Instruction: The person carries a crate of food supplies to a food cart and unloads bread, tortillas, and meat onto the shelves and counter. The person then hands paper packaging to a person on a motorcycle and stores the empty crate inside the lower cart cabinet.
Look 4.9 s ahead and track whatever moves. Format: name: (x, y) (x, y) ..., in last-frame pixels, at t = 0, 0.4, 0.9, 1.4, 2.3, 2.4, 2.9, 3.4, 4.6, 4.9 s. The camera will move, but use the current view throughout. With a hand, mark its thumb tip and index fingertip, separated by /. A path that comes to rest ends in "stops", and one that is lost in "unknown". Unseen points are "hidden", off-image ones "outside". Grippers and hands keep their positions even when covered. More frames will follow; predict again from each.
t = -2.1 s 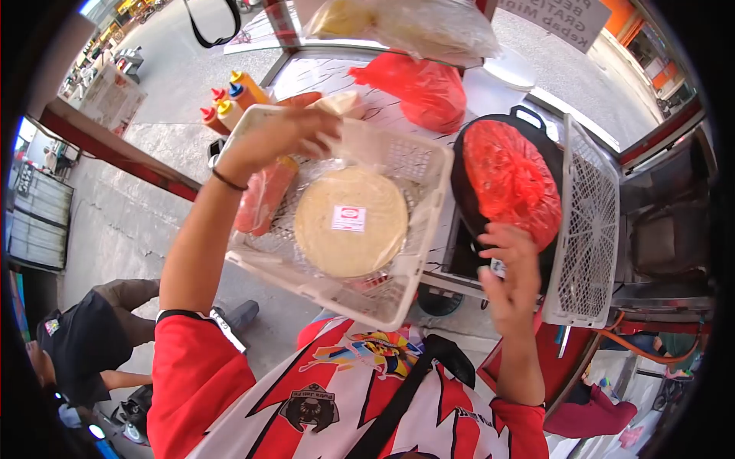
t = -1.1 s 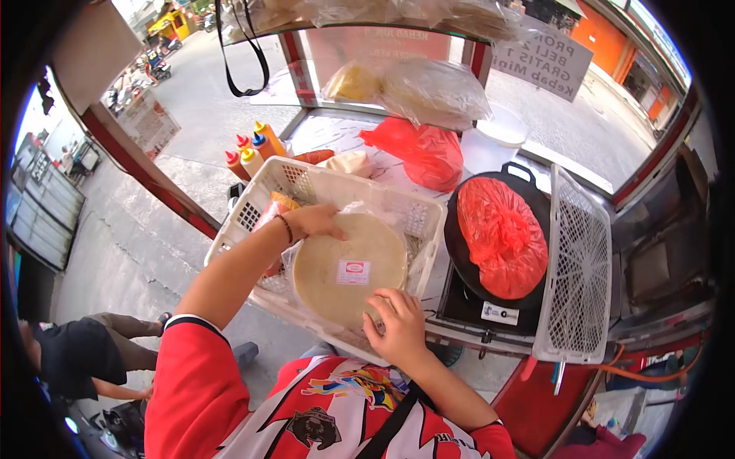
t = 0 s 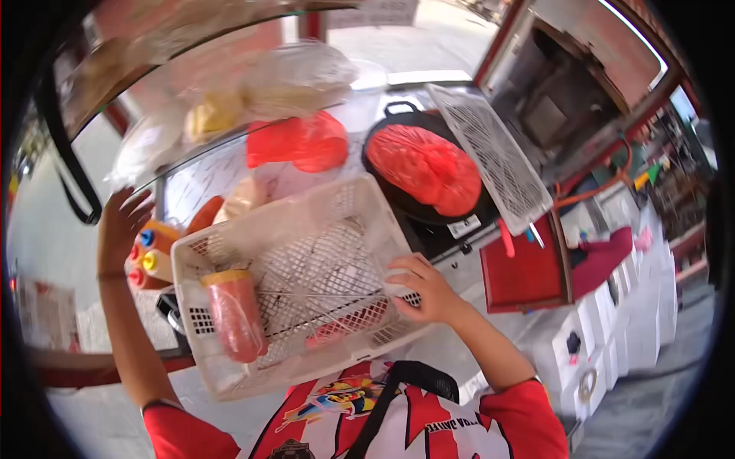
white plastic crate: (301, 287) (300, 293) (293, 294) (289, 295) (289, 278) stops
wrapped kebab meat roll: (235, 314) (235, 314) (246, 317) (256, 313) (232, 274) (232, 279) (250, 301) (263, 321) (377, 319) (384, 329)
left hand: (126, 205)/(133, 189) (206, 320)/(200, 309) (257, 275)/(236, 272) (233, 289)/(216, 276) (228, 282)/(251, 256) (227, 286)/(250, 259) (246, 308)/(257, 279) (262, 319)/(264, 295) (282, 324)/(305, 322) (290, 326)/(310, 330)
right hand: (396, 297)/(390, 281) (397, 292)/(389, 281) (398, 294)/(391, 283) (396, 297)/(390, 283) (311, 248)/(298, 264) (311, 255)/(299, 271) (328, 265)/(325, 281) (317, 260)/(305, 273) (362, 278)/(340, 275) (368, 281)/(347, 274)

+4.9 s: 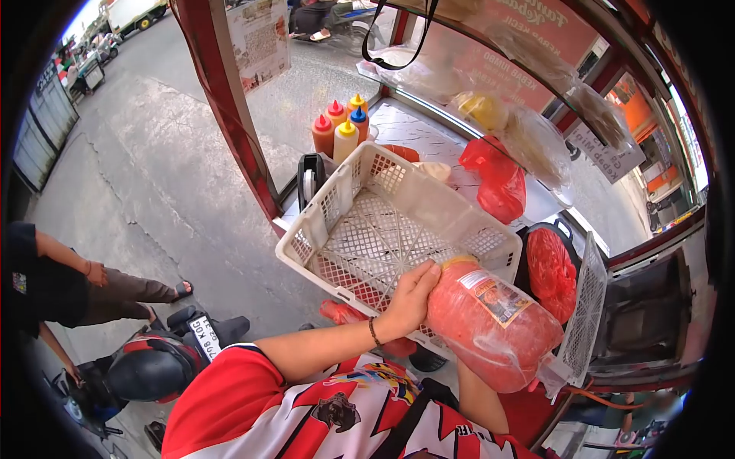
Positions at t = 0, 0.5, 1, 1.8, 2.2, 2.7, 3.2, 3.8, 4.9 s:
wrapped kebab meat roll: (491, 325) (488, 338) (497, 296) (493, 273) (478, 274) (460, 231) (394, 186) (418, 213) (457, 254)
left hand: (436, 267)/(439, 284) (443, 278)/(441, 296) (427, 244)/(442, 259) (415, 232)/(438, 233) (402, 226)/(428, 226) (390, 199)/(418, 187) (395, 204)/(411, 193) (349, 220)/(372, 206) (404, 256)/(419, 250)
right hand: (489, 297)/(479, 281) (497, 310)/(489, 295) (489, 289)/(481, 273) (480, 281)/(475, 265) (468, 254)/(460, 235) (476, 236)/(467, 218) (466, 238)/(446, 236) (501, 255)/(508, 228) (513, 219)/(522, 231)

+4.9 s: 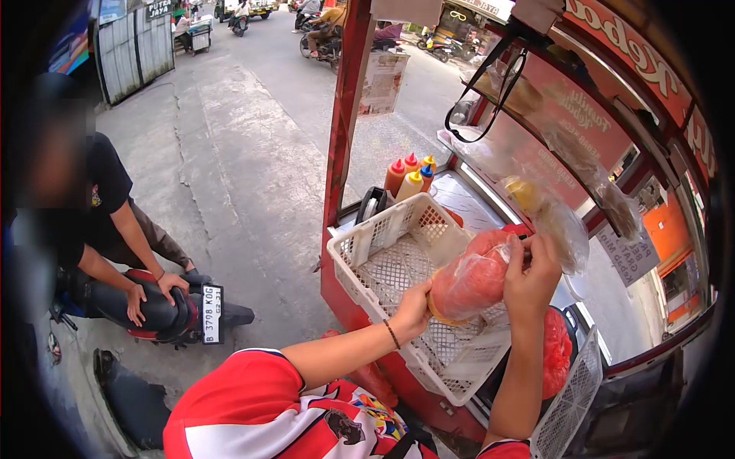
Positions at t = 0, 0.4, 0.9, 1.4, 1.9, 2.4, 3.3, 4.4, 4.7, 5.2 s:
wrapped kebab meat roll: (473, 278) (465, 279) (466, 258) (457, 262) (450, 273) (457, 275) (477, 270) (457, 280) (466, 276) (514, 278)
left hand: (429, 280)/(442, 281) (427, 283)/(438, 285) (426, 258)/(436, 263) (411, 261)/(422, 269) (418, 267)/(429, 276) (424, 264)/(434, 273) (424, 257)/(436, 265) (423, 278)/(434, 280) (425, 272)/(437, 273) (428, 280)/(435, 280)
right hand: (518, 240)/(523, 252) (504, 250)/(512, 258) (502, 231)/(506, 237) (496, 231)/(501, 237) (475, 251)/(480, 254) (490, 263)/(495, 264) (533, 247)/(535, 255) (483, 257)/(490, 262) (505, 252)/(513, 261) (588, 237)/(587, 248)

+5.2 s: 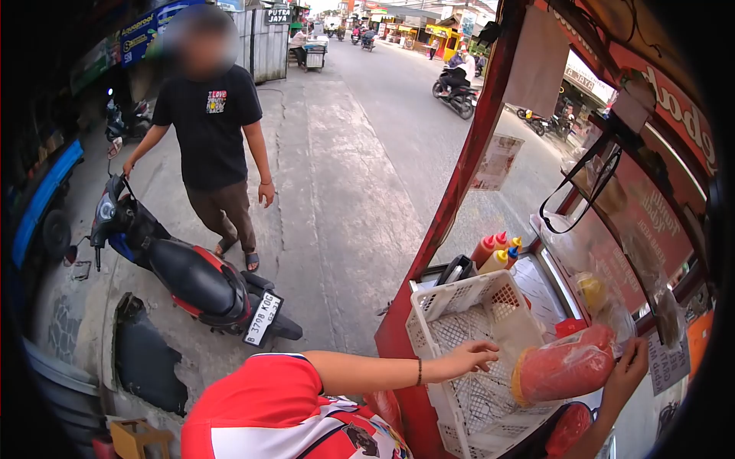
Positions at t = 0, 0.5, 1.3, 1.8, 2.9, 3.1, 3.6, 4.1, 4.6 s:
wrapped kebab meat roll: (565, 367) (631, 415) (626, 420) (612, 421) (607, 426) stops
left hand: (492, 353)/(497, 355) (447, 351)/(455, 348) (446, 353)/(455, 351) (447, 352)/(454, 350) (442, 353)/(453, 344) (429, 330)/(432, 311) (415, 297)/(417, 287) (391, 301)/(396, 293) (358, 307)/(365, 300)

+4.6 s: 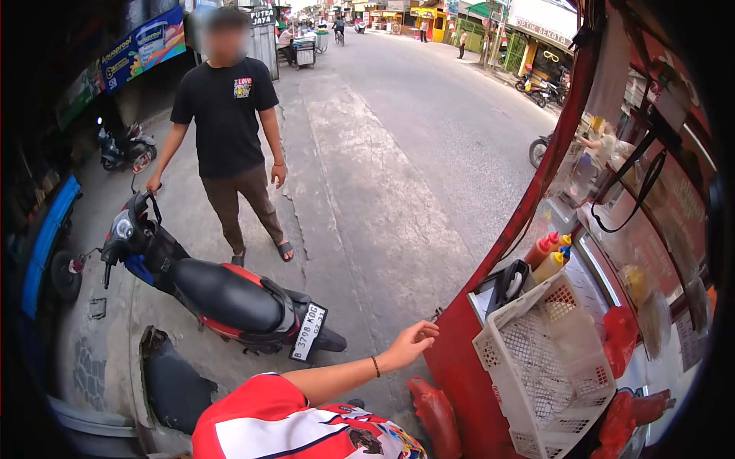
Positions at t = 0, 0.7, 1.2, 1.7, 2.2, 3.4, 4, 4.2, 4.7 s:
white plastic crate: (544, 365) (544, 365) (544, 365) (544, 365) (544, 365) (539, 380) (542, 374) (538, 380) (520, 398)
white lattice crate lid: hidden hidden hidden hidden hidden (560, 375) (558, 371) (551, 378) (529, 399)
left hand: (431, 338)/(436, 329) (439, 346)/(445, 335) (462, 349)/(466, 341) (467, 355)/(471, 346) (454, 346)/(458, 338) (541, 322)/(538, 309) (527, 308)/(520, 301) (522, 320)/(510, 314) (498, 346)/(479, 346)
right hand: (419, 401)/(421, 391) (436, 408)/(435, 395) (457, 421)/(454, 407) (495, 435)/(494, 421) unknown

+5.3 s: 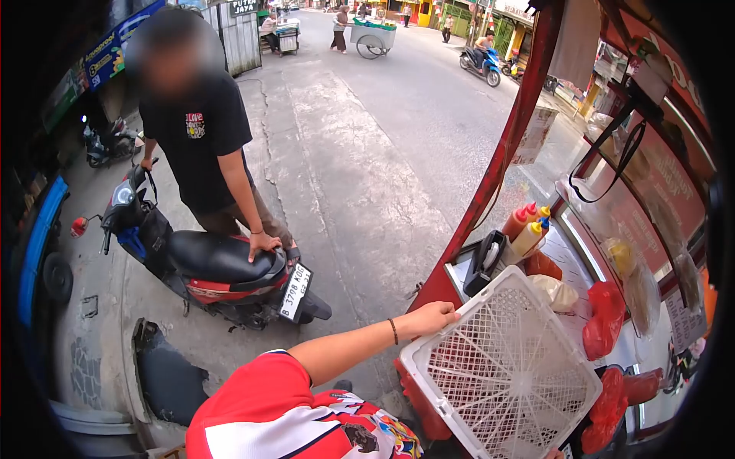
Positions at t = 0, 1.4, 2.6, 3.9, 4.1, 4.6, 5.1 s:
white plastic crate: (500, 373) (502, 374) (540, 400) (529, 431) (522, 435) (520, 431) (520, 427)
white lattice crate lid: (508, 369) (509, 373) (545, 403) (533, 432) (524, 439) (526, 432) (526, 427)
left hand: (460, 315)/(451, 324) (470, 319)/(453, 328) (467, 339)/(453, 341) (469, 348)/(476, 359) unknown
right hand: (554, 450)/(555, 449) (554, 450)/(554, 449) outside outside outside outside outside

